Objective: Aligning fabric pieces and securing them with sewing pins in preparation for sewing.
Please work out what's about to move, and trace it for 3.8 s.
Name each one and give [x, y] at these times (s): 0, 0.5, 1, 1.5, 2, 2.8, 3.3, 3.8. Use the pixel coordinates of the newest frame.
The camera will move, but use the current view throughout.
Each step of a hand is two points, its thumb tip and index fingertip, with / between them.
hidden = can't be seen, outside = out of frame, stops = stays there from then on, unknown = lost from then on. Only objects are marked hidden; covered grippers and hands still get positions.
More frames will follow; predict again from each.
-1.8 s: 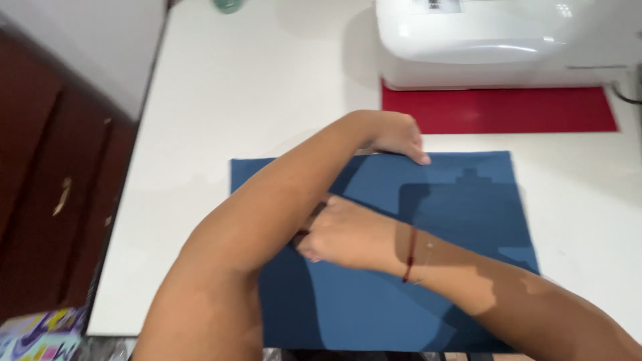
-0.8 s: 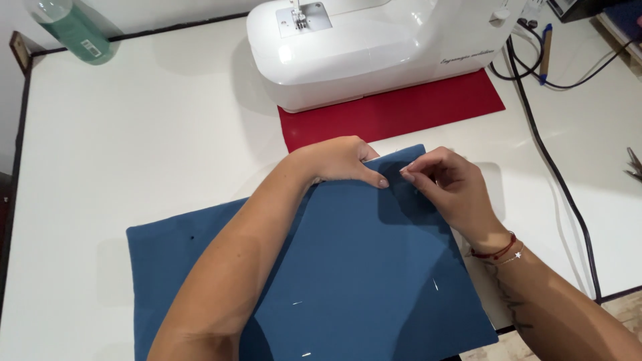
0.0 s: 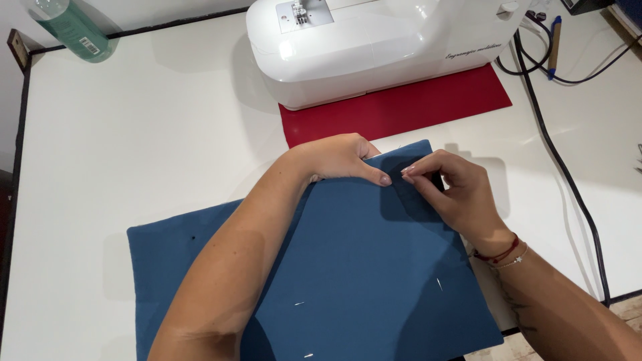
blue fabric piece: [316, 271] [317, 269] [318, 268] [318, 272] [316, 277] outside outside outside
silver sewing pin: [407, 170] [403, 178] [409, 178] [403, 184] [411, 169] hidden outside hidden
left hand: [388, 187]/[388, 180] [393, 190]/[399, 175] [388, 194]/[392, 185] [389, 194]/[396, 188] [317, 168]/[277, 168] unknown
right hand: [408, 176]/[408, 171] [407, 175]/[407, 172] [411, 181]/[412, 174] [408, 186]/[408, 180] [427, 172]/[416, 157] unknown

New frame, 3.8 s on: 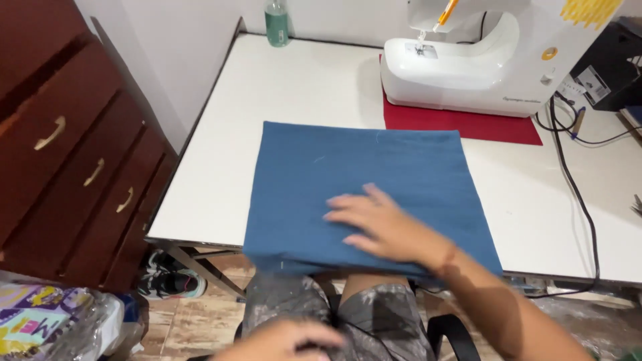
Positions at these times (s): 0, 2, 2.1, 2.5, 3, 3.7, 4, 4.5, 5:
blue fabric piece: [366, 199] [388, 198] stops
left hand: [321, 348]/[339, 325] [125, 249]/[122, 267] [201, 200]/[203, 198] [315, 179]/[321, 171] [310, 170]/[315, 176] [276, 128]/[265, 117] [361, 185]/[375, 154] [323, 155]/[323, 147] [308, 145]/[308, 142]

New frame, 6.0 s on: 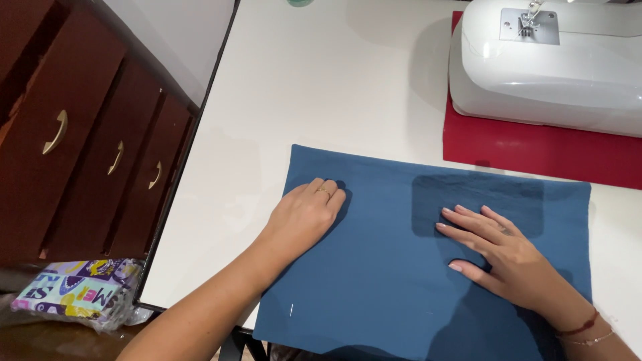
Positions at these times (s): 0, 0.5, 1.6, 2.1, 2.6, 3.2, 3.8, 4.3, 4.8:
blue fabric piece: [426, 261] [426, 261] [426, 261] [426, 261] [418, 251] [415, 253] [421, 254] [429, 250] [427, 251]
left hand: [309, 196]/[326, 208] [286, 182]/[287, 183] [464, 146]/[450, 148] [215, 102]/[195, 42] [377, 153]/[358, 161] [509, 188]/[493, 187] [506, 197]/[496, 188] [509, 176]/[503, 175] [512, 179]/[509, 176]
right hand: [453, 267]/[439, 226] [453, 269]/[439, 228] [462, 273]/[448, 239] [575, 191]/[560, 171] [564, 178]/[568, 194] [544, 183]/[532, 195] [542, 192]/[555, 200] [547, 176]/[547, 180] [528, 180]/[518, 176]

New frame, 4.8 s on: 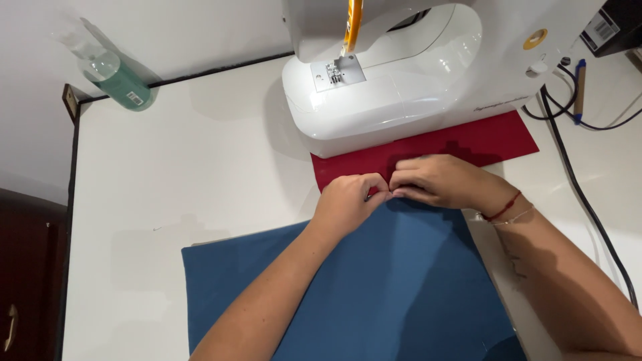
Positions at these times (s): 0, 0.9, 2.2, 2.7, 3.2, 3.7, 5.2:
blue fabric piece: [346, 296] [341, 298] [332, 297] [329, 297] [334, 292] [335, 296] [344, 316]
left hand: [386, 198]/[384, 196] [340, 207]/[324, 222] [276, 228]/[275, 231] [276, 227]/[275, 231] [234, 232]/[216, 248] [224, 232]/[196, 253] [298, 261]/[281, 218]
right hand: [399, 194]/[392, 191] [415, 181]/[417, 175] [293, 221]/[303, 221] [294, 221]/[321, 216] [308, 214]/[321, 211] [393, 197]/[407, 194] [394, 247]/[391, 200]

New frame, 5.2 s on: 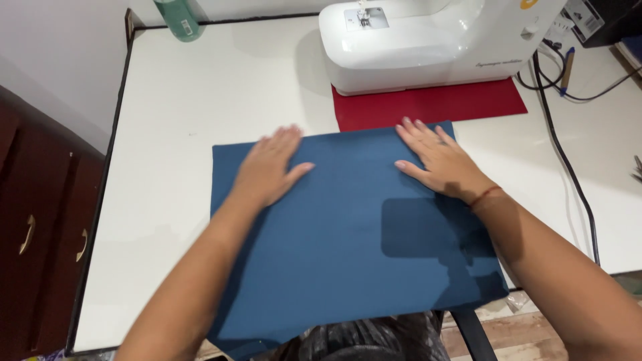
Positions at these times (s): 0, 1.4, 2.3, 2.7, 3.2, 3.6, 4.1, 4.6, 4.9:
blue fabric piece: [349, 229] [349, 229] [349, 229] [349, 229] [349, 229] [349, 225] [351, 217] stops
silver sewing pin: hidden hidden hidden outside [359, 65] [281, 160] stops
left hand: [312, 166]/[301, 132] [229, 141]/[224, 114] [229, 141]/[225, 115] [230, 141]/[228, 115] [233, 145]/[235, 127] [258, 147]/[251, 146] [260, 170]/[258, 160] stops
right hand: [396, 164]/[397, 130] outside outside outside [363, 99]/[358, 96] [281, 165]/[280, 160] stops

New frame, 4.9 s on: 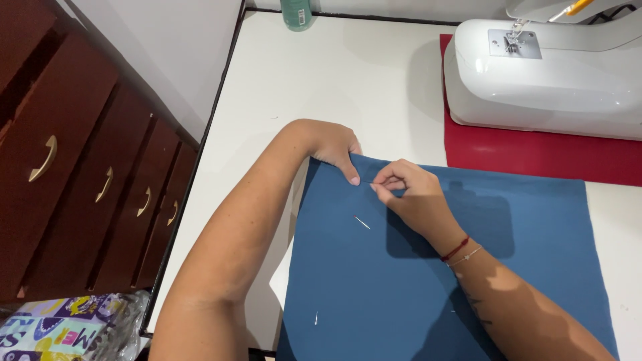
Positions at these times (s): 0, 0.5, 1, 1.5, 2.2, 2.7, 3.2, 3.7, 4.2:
blue fabric piece: [443, 263] [444, 263] [443, 262] [444, 261] [445, 273] [453, 277] [441, 269] [444, 265] [450, 268]
silver sewing pin: [362, 223] [362, 223] [362, 223] [362, 223] [354, 234] [631, 193] [586, 199] [582, 199] [583, 206]
left hand: [358, 190]/[353, 177] [355, 193]/[356, 177] [350, 194]/[357, 180] [356, 195]/[364, 186] [405, 174]/[388, 175] [495, 193]/[474, 185] [557, 211]/[546, 199] [556, 206]/[550, 200] [559, 209]/[559, 197]
right hand: [376, 188]/[376, 182] [372, 185]/[373, 183] [374, 191]/[375, 185] [372, 189]/[373, 183] [358, 236]/[363, 229] [634, 198]/outside [583, 205]/[588, 200] [577, 207]/[584, 201] [577, 208]/[581, 204]

